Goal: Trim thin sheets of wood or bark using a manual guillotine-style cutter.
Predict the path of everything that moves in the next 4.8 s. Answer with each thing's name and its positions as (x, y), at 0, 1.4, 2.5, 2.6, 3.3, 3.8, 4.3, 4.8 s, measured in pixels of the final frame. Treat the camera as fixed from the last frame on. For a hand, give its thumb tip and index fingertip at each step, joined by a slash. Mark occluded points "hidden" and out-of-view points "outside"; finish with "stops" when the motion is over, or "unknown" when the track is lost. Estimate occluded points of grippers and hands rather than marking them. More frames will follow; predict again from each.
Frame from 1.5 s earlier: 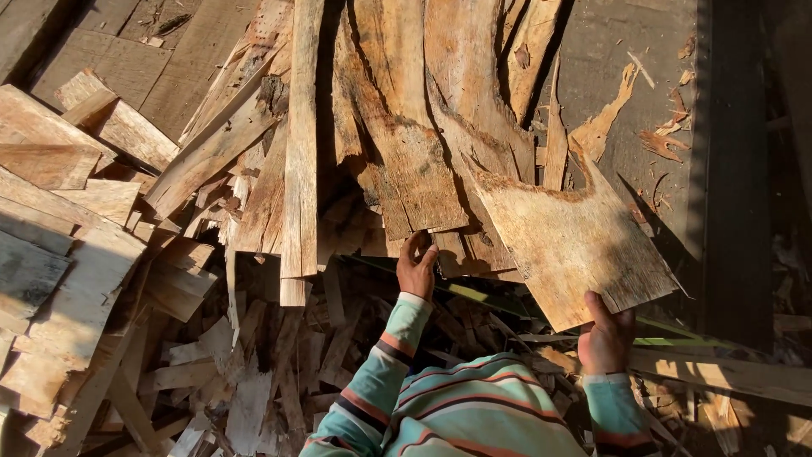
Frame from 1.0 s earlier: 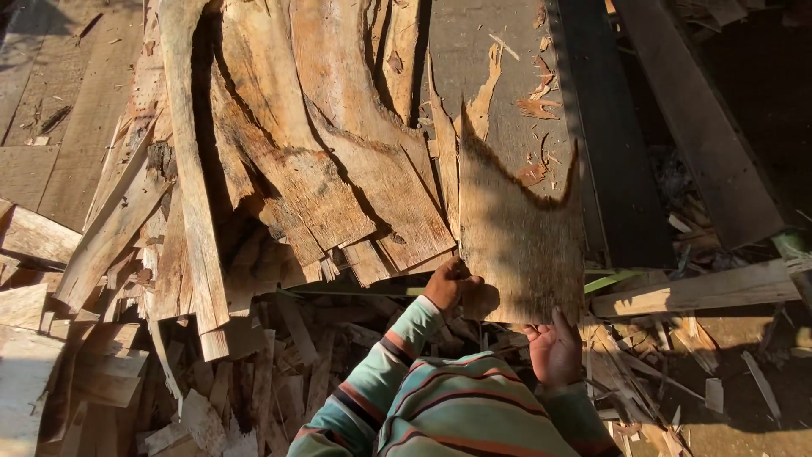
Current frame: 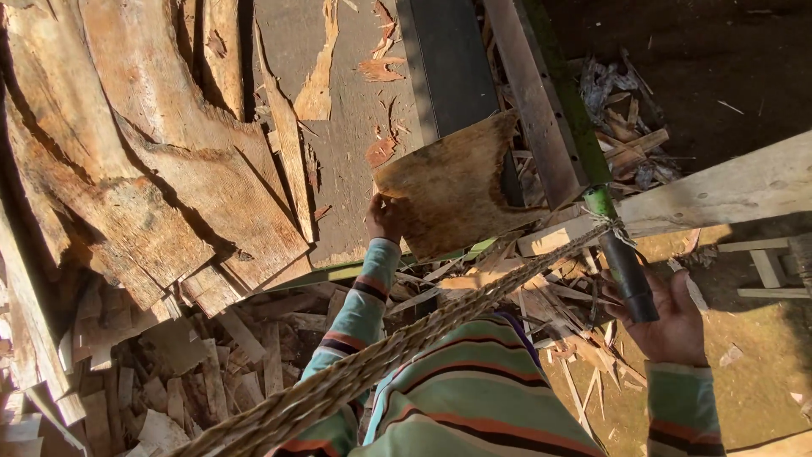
small squarish veneer piece: (450, 188) (451, 150) (424, 121) (438, 110) (453, 155) (458, 141) (453, 139) (453, 145)
green cutter blade lever with black handle: (558, 121) (518, 103) (547, 102) (548, 104) (555, 104) (566, 101) (523, 117) (533, 105)
left hand: (393, 201)/(395, 200) (400, 146)/(394, 137) (392, 186)/(395, 187) (411, 183)/(410, 169) (435, 195)/(393, 170) (422, 168)/(406, 148) (425, 170)/(401, 163) (428, 186)/(412, 167)
right hand: (678, 271)/(630, 253) (543, 268)/(554, 264) (581, 250)/(587, 238) (580, 249)/(589, 240) (583, 247)/(592, 238) (612, 244)/(621, 223) (543, 266)/(559, 261) (563, 263)/(576, 262)

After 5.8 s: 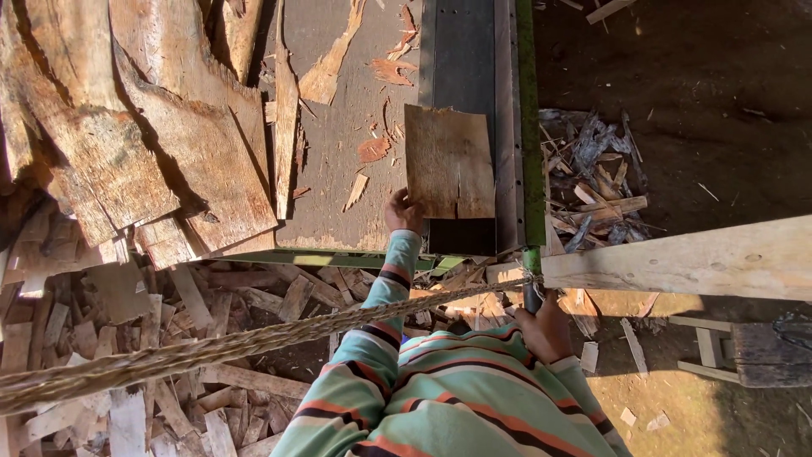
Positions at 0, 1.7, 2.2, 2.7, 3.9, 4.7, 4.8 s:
green cutter blade lever with black handle: (520, 146) (550, 106) stops
long orange-streaked veneer sheet: (89, 127) (89, 127) (89, 127) (89, 127) (101, 140) (58, 147) (26, 152)
wide veneer sheet with dark knot: hidden hidden hidden hidden outside (4, 165) (7, 175)
left hand: (421, 202)/(411, 185) (220, 253)/(206, 260) (233, 284)/(222, 285) (366, 349)/(366, 340) (42, 281)/(70, 258) outside outside

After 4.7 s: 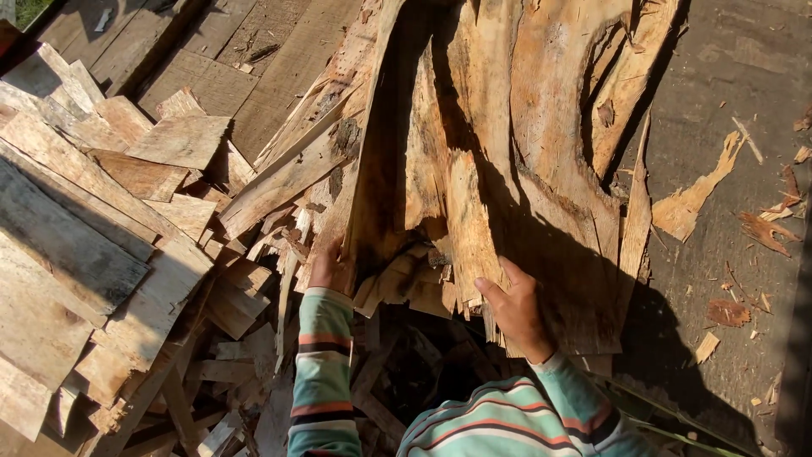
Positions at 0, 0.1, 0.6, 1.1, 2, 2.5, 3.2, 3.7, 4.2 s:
long orange-streaked veneer sheet: (463, 165) (439, 159) (475, 140) (475, 135) (752, 178) outside (651, 234) (666, 245) (693, 279)
wide veneer sheet with dark knot: (381, 152) (369, 158) (370, 175) (378, 175) (419, 162) (410, 127) stops
left hand: (352, 256)/(351, 237) (336, 250)/(339, 237) (304, 266)/(306, 242) (323, 273)/(333, 251) (535, 327)/(513, 273) outside (548, 296)/(560, 293) (581, 322)/(580, 320) (616, 394)/(608, 383)
right hand: (477, 278)/(477, 261) (407, 281)/(413, 261) (485, 273)/(520, 247) (481, 272)/(509, 246) outside outside (800, 439)/outside outside outside

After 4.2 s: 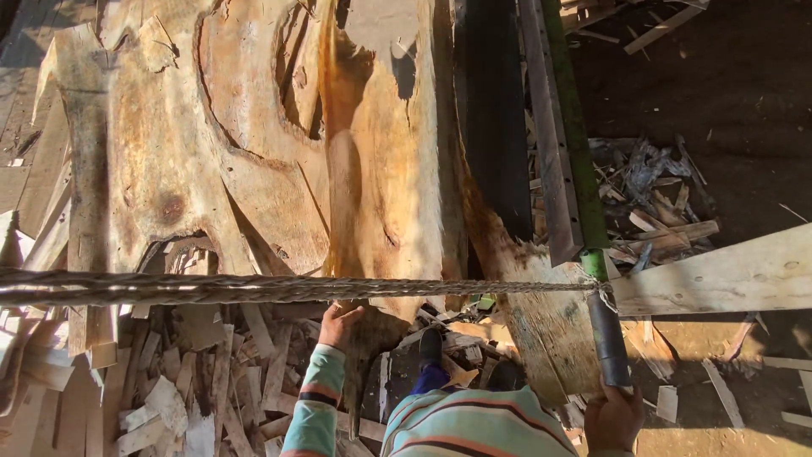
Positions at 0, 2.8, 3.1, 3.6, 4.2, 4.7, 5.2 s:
long orange-streaked veneer sheet: (400, 190) (432, 209) (430, 209) (441, 203) (435, 169) (437, 170) (440, 184)
left hand: (358, 308)/(357, 302) (492, 229)/(476, 203) (448, 240)/(428, 213) (371, 285)/(335, 276) (368, 261)/(369, 260) (367, 258)/(372, 253) (368, 255)/(371, 243)

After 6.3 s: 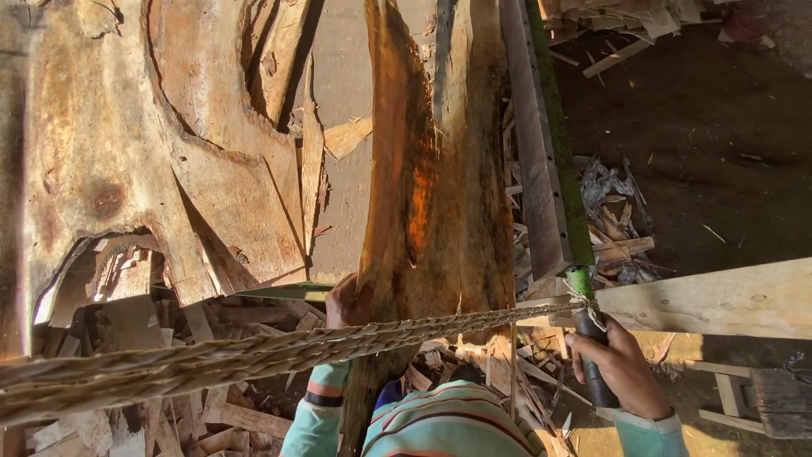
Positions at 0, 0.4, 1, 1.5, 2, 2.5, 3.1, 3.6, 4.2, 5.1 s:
green cutter blade lever with black handle: (546, 159) (544, 142) (512, 156) (522, 156) (527, 157) (535, 176) (564, 182) stops
long orange-streaked veneer sheet: (438, 184) (427, 176) (422, 163) (418, 158) (416, 164) (416, 168) (430, 168) (435, 170) (450, 180) (452, 183)
left hand: (368, 280)/(370, 277) (362, 259)/(364, 257) (363, 231)/(363, 218) (359, 219)/(361, 219) (352, 231)/(354, 225) (355, 239)/(355, 230) (392, 249)/(373, 223) (507, 226)/(491, 201) stops
right hand: (572, 337)/(575, 334) (581, 327)/(587, 328) (525, 330)/(534, 324) (540, 331)/(551, 331) (546, 330)/(555, 335) (558, 324)/(553, 328) (539, 327)/(537, 319) (541, 275)/(541, 265) (537, 256)/(538, 249) (522, 261)/(530, 260)

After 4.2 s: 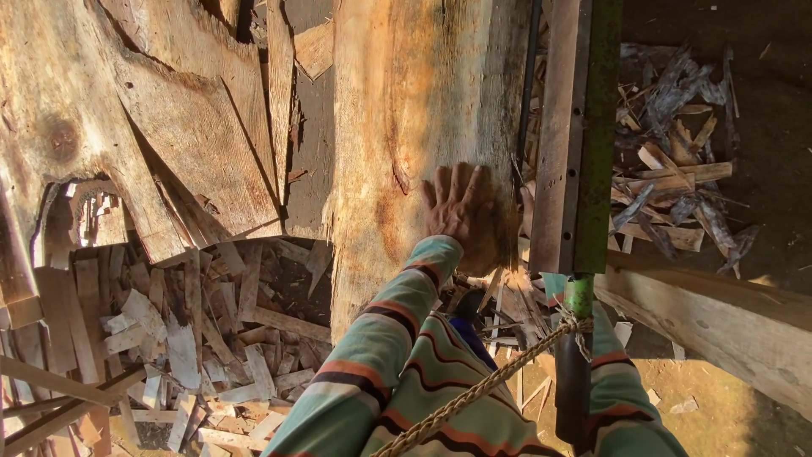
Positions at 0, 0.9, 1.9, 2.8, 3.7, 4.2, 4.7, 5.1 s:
green cutter blade lever with black handle: (574, 152) (574, 152) (574, 152) (517, 215) (530, 240) (528, 207) stops
long orange-streaked veneer sheet: (425, 140) (426, 145) (410, 119) (416, 142) (394, 141) (387, 168) (396, 164) (402, 160)
left hand: (490, 204)/(476, 167) (490, 207)/(478, 169) (485, 207)/(471, 170) (355, 288)/(346, 289) (319, 288)/(317, 286) (304, 323)/(302, 327) (320, 300)/(322, 304) (326, 289)/(332, 284)
right hand: (530, 240)/(536, 226) (509, 246)/(521, 243) (568, 234)/(552, 232) (518, 383)/(541, 365) (522, 391)/(535, 391) (530, 358)/(515, 345) (458, 310)/(470, 297) (472, 292)/(487, 274)

